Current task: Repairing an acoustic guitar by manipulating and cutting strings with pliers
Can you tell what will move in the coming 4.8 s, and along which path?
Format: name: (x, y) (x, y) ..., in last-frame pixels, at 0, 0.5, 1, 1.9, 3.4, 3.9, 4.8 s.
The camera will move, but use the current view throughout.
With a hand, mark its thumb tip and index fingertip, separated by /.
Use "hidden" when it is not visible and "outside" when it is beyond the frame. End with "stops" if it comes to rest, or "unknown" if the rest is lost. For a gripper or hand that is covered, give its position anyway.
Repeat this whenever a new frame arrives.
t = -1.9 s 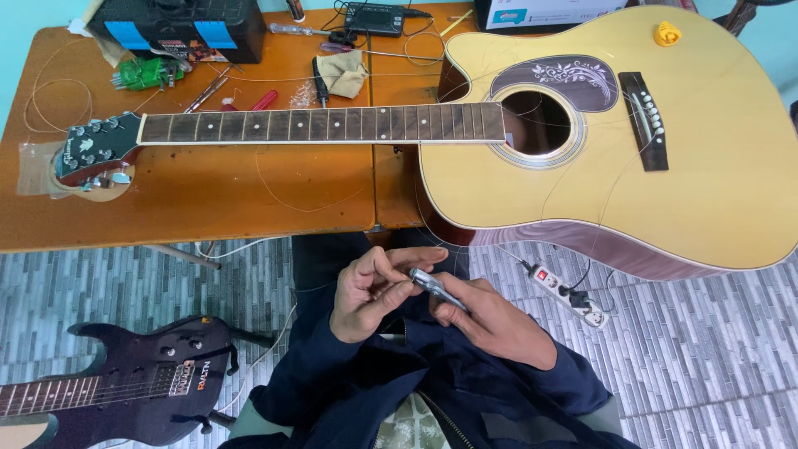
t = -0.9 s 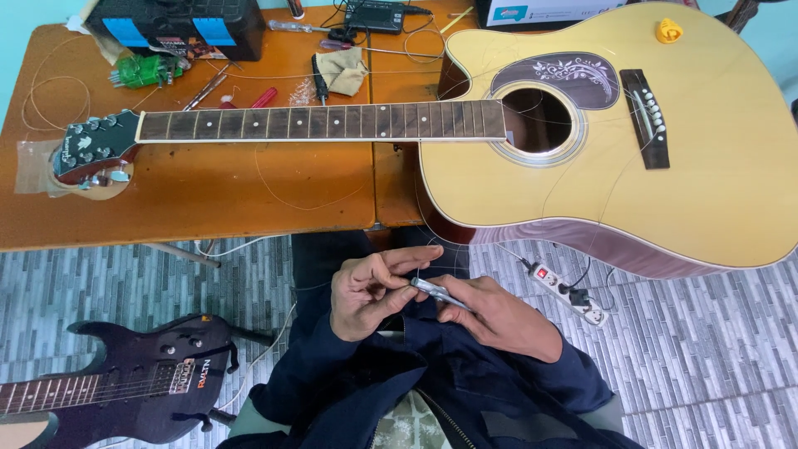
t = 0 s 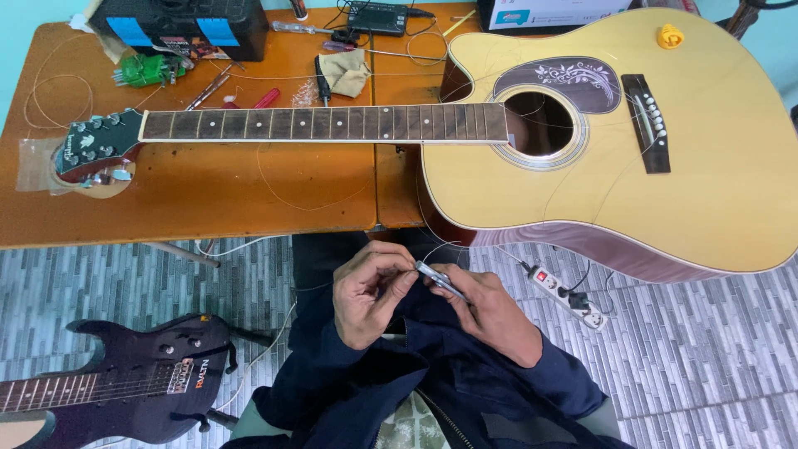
silver metal pliers: (439, 279) (434, 277) (431, 272) (480, 260) (490, 277) (485, 270) (495, 278)
thin guitar string: (415, 264) (412, 261) (409, 261) (425, 271) (428, 277) (428, 282) (431, 298)
left hand: (415, 271)/(414, 269) (410, 269)/(412, 269) (407, 265)/(408, 269) (421, 270)/(421, 270) (421, 277)/(422, 279) (416, 267)/(423, 280) (417, 286)/(410, 294)
right hand: (437, 286)/(423, 269) (437, 282)/(424, 267) (445, 274)/(428, 257) (431, 269)/(455, 266) (432, 281)/(469, 287) (432, 281)/(463, 278) (438, 299)/(469, 292)

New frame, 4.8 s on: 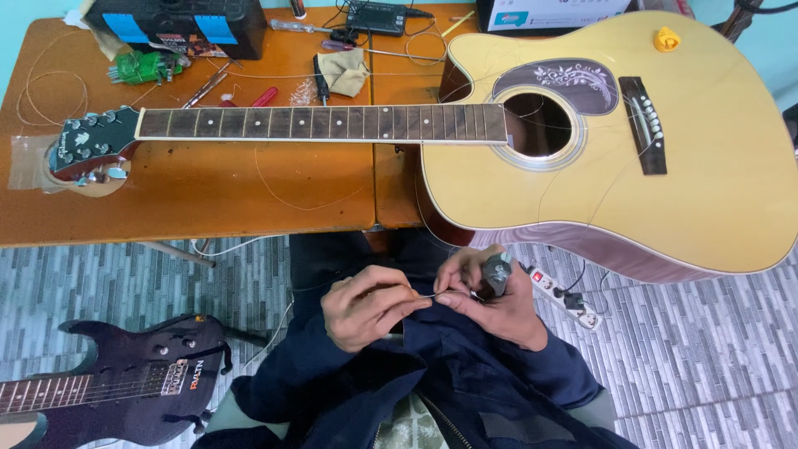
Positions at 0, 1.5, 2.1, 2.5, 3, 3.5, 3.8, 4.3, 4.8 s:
silver metal pliers: (495, 276) (489, 271) (493, 273) (484, 277) (498, 267) (486, 268) (486, 273) (467, 323) (488, 294)
thin guitar string: (431, 296) (436, 311) (434, 293) (427, 280) (429, 273) (426, 275) (426, 272) (417, 278) (422, 278)
left hand: (417, 284)/(410, 292) (435, 295)/(424, 304) (426, 286)/(416, 293) (421, 278)/(423, 279) (418, 272)/(420, 272) (421, 270)/(416, 282) (422, 269)/(416, 278) (416, 283)/(412, 292) (412, 281)/(411, 285)
right hand: (437, 297)/(469, 290) (442, 314)/(473, 292) (438, 294)/(468, 284) (435, 280)/(459, 278) (440, 272)/(471, 269) (436, 274)/(463, 267) (434, 269)/(466, 270) (426, 277)/(454, 309) (430, 283)/(466, 299)

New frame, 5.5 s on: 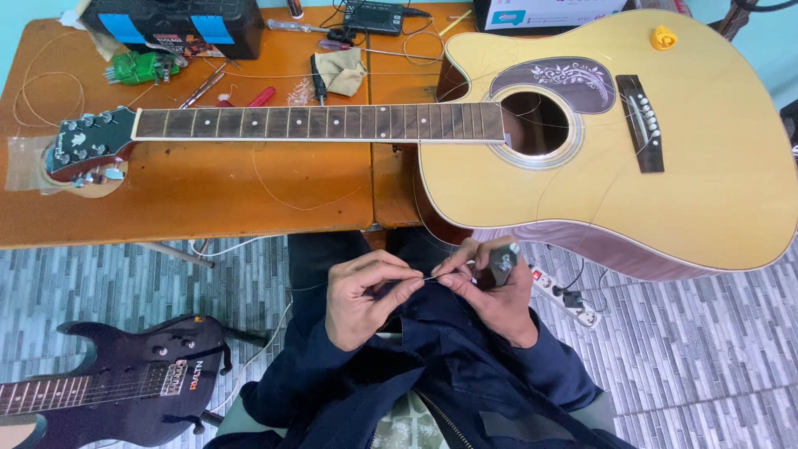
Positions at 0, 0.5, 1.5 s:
silver metal pliers: (500, 264) (505, 258) (447, 276)
left hand: (419, 279)/(422, 275) (419, 276)/(419, 276) (402, 278)/(394, 276)
right hand: (443, 274)/(478, 268) (444, 271)/(481, 265) (429, 280)/(425, 262)

